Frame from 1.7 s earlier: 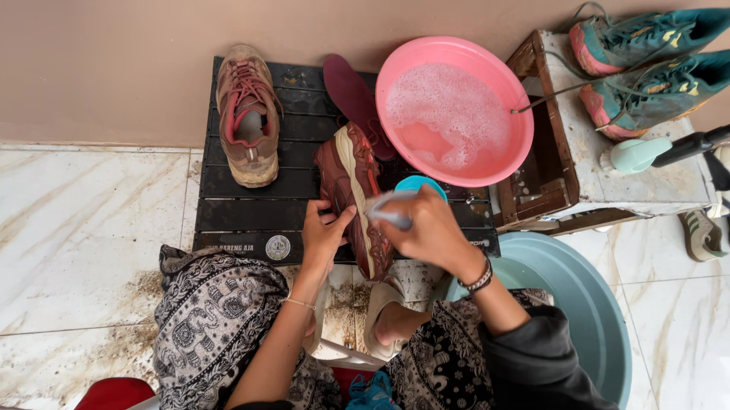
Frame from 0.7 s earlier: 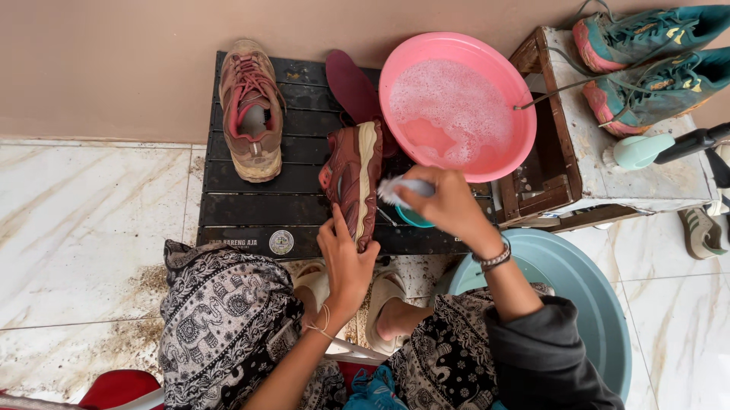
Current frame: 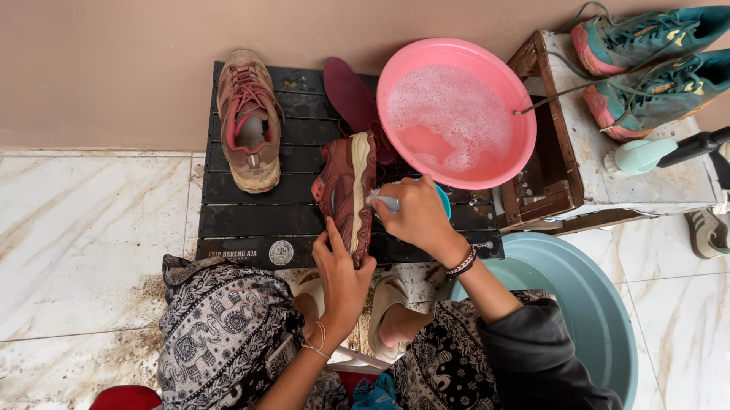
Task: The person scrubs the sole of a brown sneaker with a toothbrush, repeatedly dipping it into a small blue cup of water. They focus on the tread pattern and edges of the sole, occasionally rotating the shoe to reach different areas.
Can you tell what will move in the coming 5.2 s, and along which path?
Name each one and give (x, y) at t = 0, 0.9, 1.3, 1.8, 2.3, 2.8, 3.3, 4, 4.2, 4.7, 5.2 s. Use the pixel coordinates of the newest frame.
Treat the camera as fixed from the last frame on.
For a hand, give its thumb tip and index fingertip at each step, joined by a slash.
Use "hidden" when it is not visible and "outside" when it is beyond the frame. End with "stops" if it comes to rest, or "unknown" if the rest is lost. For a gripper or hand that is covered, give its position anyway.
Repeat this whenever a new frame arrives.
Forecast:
small white scrub brush: (384, 202) (469, 228) (468, 220) stops
thin metal picking tool: (386, 226) (386, 226) (377, 217) (373, 212) (365, 218) (367, 218) (368, 219) (358, 237) (357, 239) (355, 241) (361, 239)
left hand: (363, 258)/(327, 219) (364, 251)/(323, 222) (361, 256)/(319, 227) (359, 254)/(315, 228) (360, 253)/(315, 226) (359, 251)/(316, 222) (358, 251)/(314, 223) (359, 250)/(316, 221) (359, 251)/(315, 221) (359, 253)/(318, 219) (363, 254)/(323, 219)
right hand: (375, 203)/(379, 205) (455, 212)/(460, 217) (385, 221)/(388, 215) (377, 219)/(382, 215) (372, 215)/(376, 224) (372, 218)/(366, 225) (379, 216)/(382, 226) (365, 234)/(371, 245) (364, 235)/(371, 246) (368, 232)/(359, 241) (377, 247)/(358, 238)

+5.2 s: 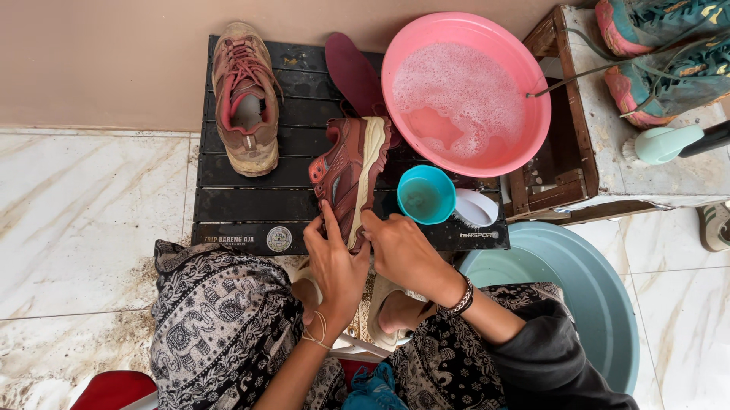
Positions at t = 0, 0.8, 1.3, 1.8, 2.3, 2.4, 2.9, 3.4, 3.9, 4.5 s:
thin metal picking tool: (363, 227) (372, 224) (360, 226) (372, 225) (369, 228) (368, 229) (365, 232) (365, 234) (355, 241) (353, 240)
left hand: (364, 242)/(324, 204) (360, 236)/(314, 200) (362, 237)/(319, 200) (360, 236)/(314, 201) (361, 236)/(315, 201) (361, 235)/(316, 201) (360, 236)/(314, 198) (358, 235)/(311, 198) (352, 258)/(320, 201) (353, 255)/(322, 201)
right hand: (380, 234)/(360, 226) (389, 225)/(377, 231) (377, 221)/(352, 217) (391, 227)/(375, 230) (366, 230)/(363, 237) (371, 231)/(355, 227) (374, 230)/(370, 238) (378, 233)/(374, 243) (367, 240)/(364, 248) (369, 247)/(352, 244)

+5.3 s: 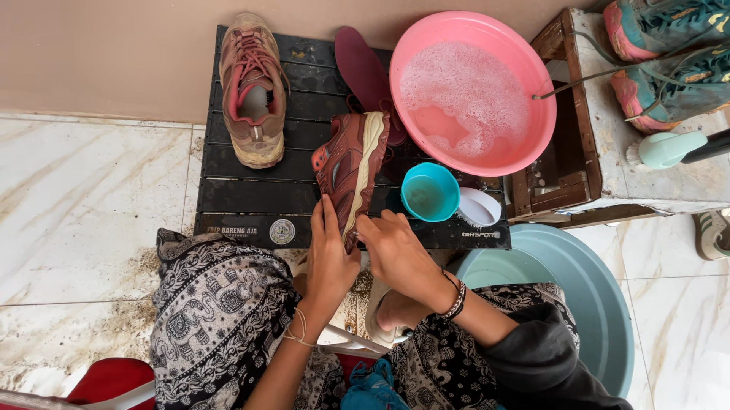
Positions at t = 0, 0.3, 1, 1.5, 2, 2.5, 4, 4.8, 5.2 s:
right hand: (369, 236)/(360, 242) (365, 232)/(337, 223) (367, 239)/(367, 244) (373, 243)/(352, 230) (379, 257)/(355, 239) (368, 238)/(366, 242) (366, 235)/(366, 241) (372, 231)/(375, 237) (364, 234)/(364, 239)

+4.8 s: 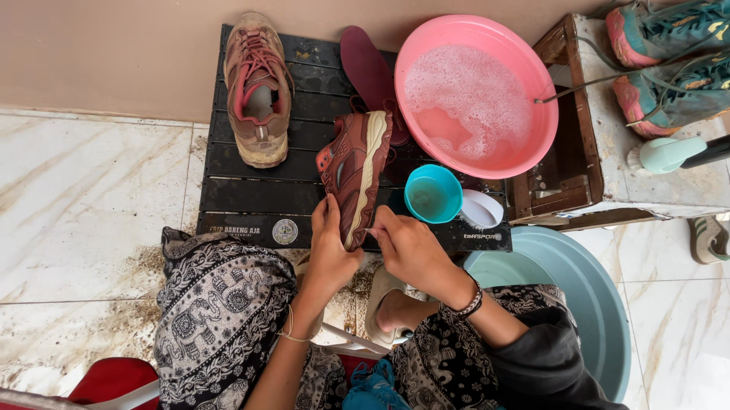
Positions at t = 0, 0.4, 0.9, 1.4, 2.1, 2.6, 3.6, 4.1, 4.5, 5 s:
right hand: (376, 230)/(379, 236) (368, 233)/(368, 238) (376, 243)/(365, 241) (382, 243)/(362, 231) (374, 244)/(363, 236) (368, 250)/(359, 246) (372, 243)/(362, 237) (372, 242)/(358, 235) (380, 241)/(384, 243) (372, 232)/(372, 237)

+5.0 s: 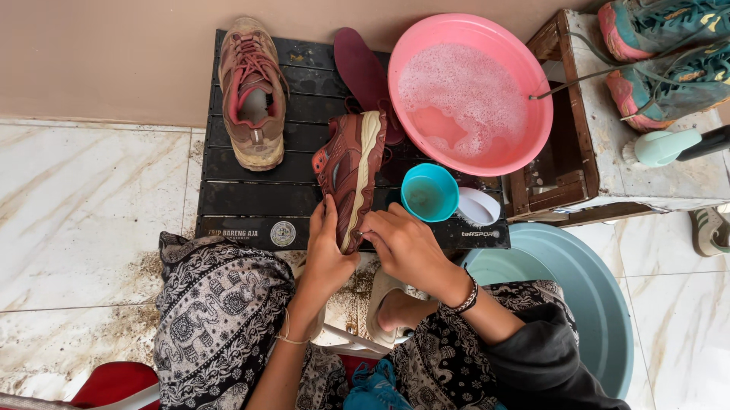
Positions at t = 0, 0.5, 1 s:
right hand: (368, 234)/(368, 238) (371, 238)/(352, 243) (373, 234)/(354, 238)

